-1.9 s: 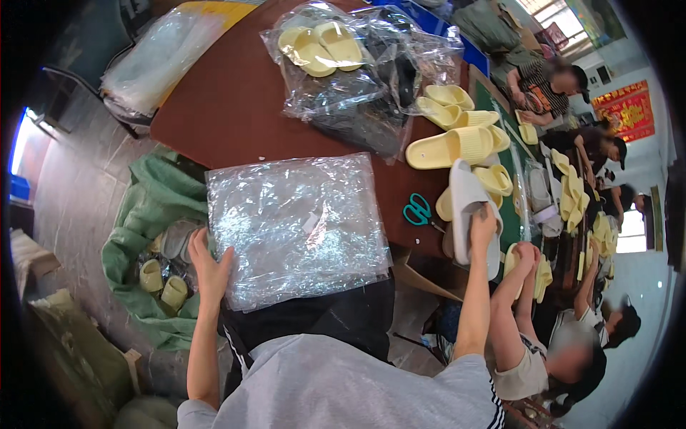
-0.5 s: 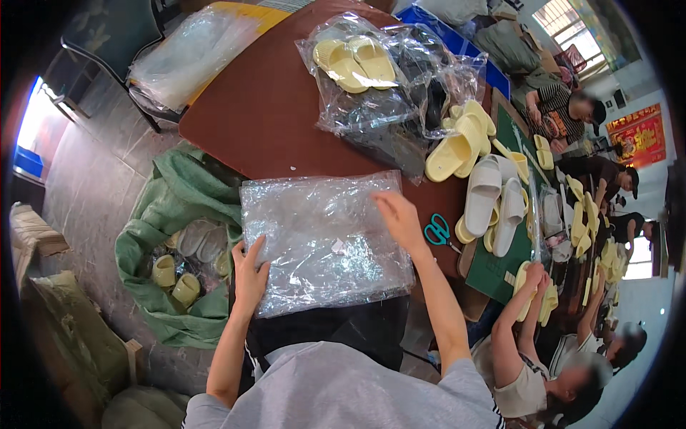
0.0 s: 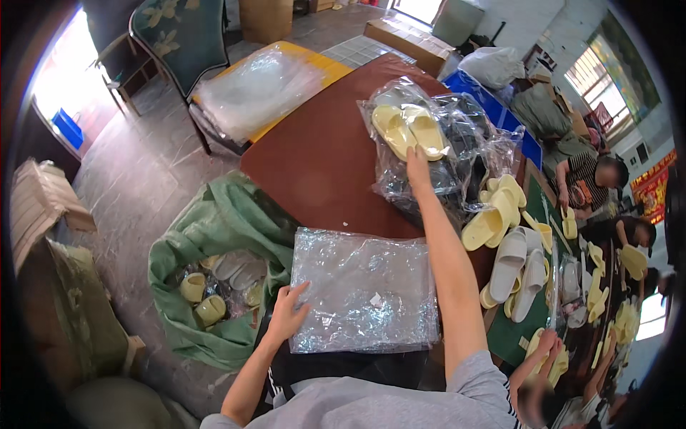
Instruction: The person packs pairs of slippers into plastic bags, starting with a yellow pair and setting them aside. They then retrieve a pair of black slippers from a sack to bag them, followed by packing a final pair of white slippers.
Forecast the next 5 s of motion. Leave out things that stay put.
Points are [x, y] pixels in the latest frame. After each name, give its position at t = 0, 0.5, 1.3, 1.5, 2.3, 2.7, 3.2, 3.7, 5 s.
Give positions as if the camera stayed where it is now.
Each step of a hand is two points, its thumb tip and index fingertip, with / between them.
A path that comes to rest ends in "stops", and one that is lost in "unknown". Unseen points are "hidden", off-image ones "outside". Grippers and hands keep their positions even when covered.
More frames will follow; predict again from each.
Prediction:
pair of yellow slippers: [408, 132] [370, 222] [337, 298] [338, 299] [384, 303] [380, 308] [513, 277] [530, 248] [530, 248]
clear plastic bag: [407, 139] [378, 213] [352, 298] [353, 297] [369, 304] [366, 301] [358, 286] stops
left hand: [304, 310]/[302, 286] [299, 304]/[298, 277] [296, 279]/[301, 285] [297, 278]/[302, 286] [309, 281]/[309, 290] [306, 272]/[307, 283] [291, 269]/[290, 276] [292, 279]/[292, 271] [299, 354]/[296, 334]
right hand: [399, 145]/[403, 142] [476, 152]/[448, 130] [397, 301]/[399, 285] [379, 306]/[387, 282] [422, 307]/[421, 298] [419, 315]/[420, 306] [520, 313]/[524, 307] [508, 287]/[515, 281] [439, 311]/[436, 304]

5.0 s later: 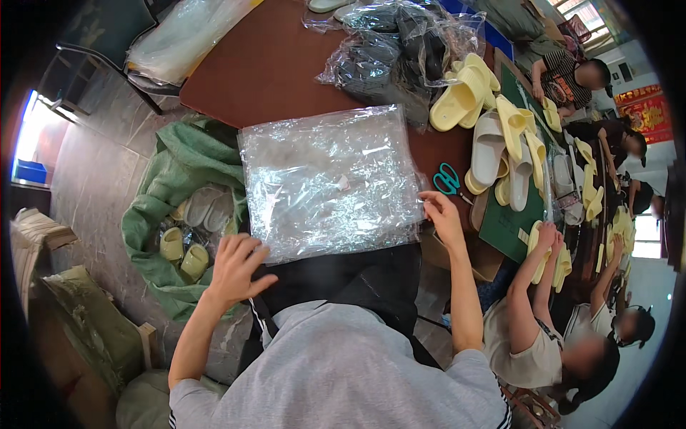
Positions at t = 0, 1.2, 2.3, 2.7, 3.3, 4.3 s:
pair of black slippers: [423, 45] [423, 45] [437, 26] [352, 142] [329, 179] [321, 176]
clear plastic bag: [431, 45] [431, 45] [434, 23] [370, 145] [340, 184] [326, 183]
left hand: [272, 273]/[264, 249] [269, 196]/[255, 165] [347, 177]/[346, 149] [306, 166]/[310, 137] [274, 184]/[277, 172] [270, 186]/[269, 174]
right hand: [426, 204]/[421, 196] [374, 187]/[375, 167] [517, 0]/outside [531, 135]/[492, 152] [426, 190]/[418, 181] [370, 184]/[367, 165]

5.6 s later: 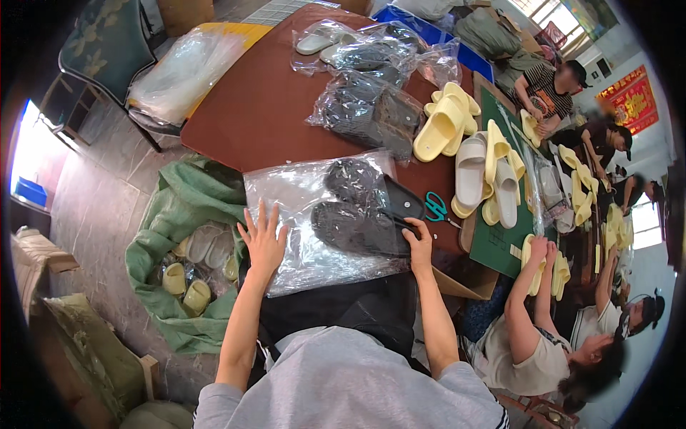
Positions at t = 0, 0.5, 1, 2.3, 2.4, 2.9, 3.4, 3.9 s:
pair of black slippers: [367, 209] [481, 202] [512, 160] [518, 163] stops
pair of dark grey slippers: [370, 115] [370, 115] [370, 115] [370, 115] [370, 115] [370, 115] [365, 108] [360, 101]
clear plastic bag: [363, 113] [363, 113] [363, 113] [363, 113] [363, 113] [363, 113] [359, 108] [327, 110]
right hand: [405, 232]/[407, 221] [490, 240]/[496, 234] [496, 175]/[510, 171] [383, 237]/[408, 215] [383, 238]/[408, 217] [369, 152]/[373, 139] [361, 134]/[373, 132] [381, 133]/[395, 122]

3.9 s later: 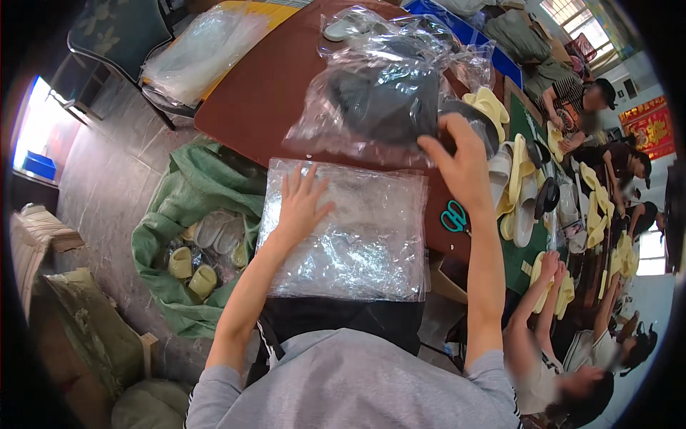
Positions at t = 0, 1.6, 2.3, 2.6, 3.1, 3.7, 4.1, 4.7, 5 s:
pair of dark grey slippers: [402, 107] [349, 241] [369, 239] [369, 243] [366, 243] [372, 241] [399, 249] [542, 204] [557, 175]
clear plastic bag: [364, 113] [343, 241] [342, 236] [337, 237] [339, 230] [350, 236] stops
left hand: [330, 209]/[324, 180] [297, 212]/[300, 211] [262, 242]/[264, 254] [269, 249]/[261, 251] [287, 175]/[274, 171] [309, 202]/[303, 177] [306, 222]/[293, 193] [297, 219]/[287, 192] [293, 218]/[283, 192]
right hand: [421, 145]/[437, 135] [392, 267]/[400, 240] [417, 261]/[424, 253] [416, 259]/[421, 250] [412, 257]/[415, 248] [416, 256]/[418, 247] [430, 258]/[433, 251] [542, 241]/[546, 239] [549, 194]/[558, 198]

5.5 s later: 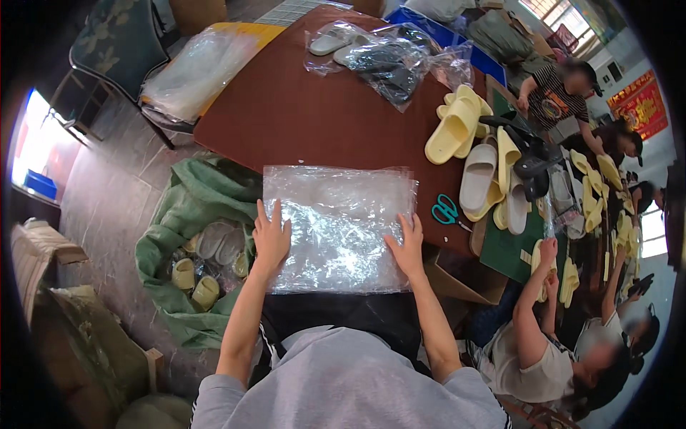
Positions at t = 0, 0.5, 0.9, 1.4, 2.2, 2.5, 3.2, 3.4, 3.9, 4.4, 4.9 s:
stack of clear plastic bags: [339, 230] [338, 227] [331, 228] [307, 161] [243, 42] outside [200, 74] stops
green woven sack: [196, 252] [196, 252] [196, 252] [196, 252] [196, 252] [196, 252] [196, 252] [196, 252] [196, 252] [196, 252] [198, 226]
left hand: [288, 224]/[276, 202] [276, 225]/[261, 207] [266, 226]/[272, 225] [238, 187]/[247, 181] [208, 23]/[215, 22] outside [158, 96]/[160, 101] [154, 100]/[139, 117] [225, 272]/[223, 268] [214, 240]/[225, 249] [191, 157]/[194, 151]
right hand: [387, 239]/[403, 216] [390, 240]/[410, 225] [392, 246]/[392, 233] [394, 148]/[398, 135] [279, 161]/[273, 146] [274, 159]/[269, 144] [275, 163]/[268, 146] [276, 165]/[269, 149] [274, 157]/[268, 142] [282, 175]/[278, 153] [285, 173]/[280, 151]

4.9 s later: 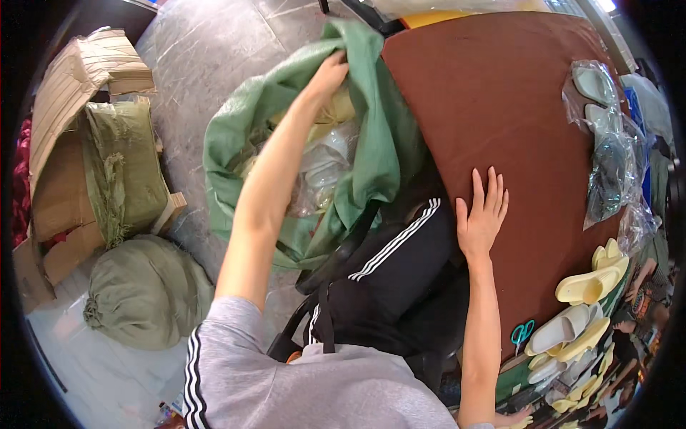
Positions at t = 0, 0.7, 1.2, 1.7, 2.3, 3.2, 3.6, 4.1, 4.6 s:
bagged white slippers: [325, 163] [325, 163] [325, 163] [321, 168] [321, 163] [560, 245] stops
bagged yellow slippers: [327, 113] [327, 113] [327, 113] [311, 127] [244, 175] [582, 148] stops
bagged black and yellow slippers: hidden hidden hidden hidden hidden [284, 168] [284, 168] [283, 174] [300, 186]
left hand: [354, 63]/[361, 56] [319, 162]/[316, 132] [308, 175]/[309, 155] [305, 168]/[300, 158] [266, 199]/[253, 181] [292, 163]/[286, 153] [271, 173]/[271, 156] [276, 192]/[275, 190] [319, 172]/[322, 164]

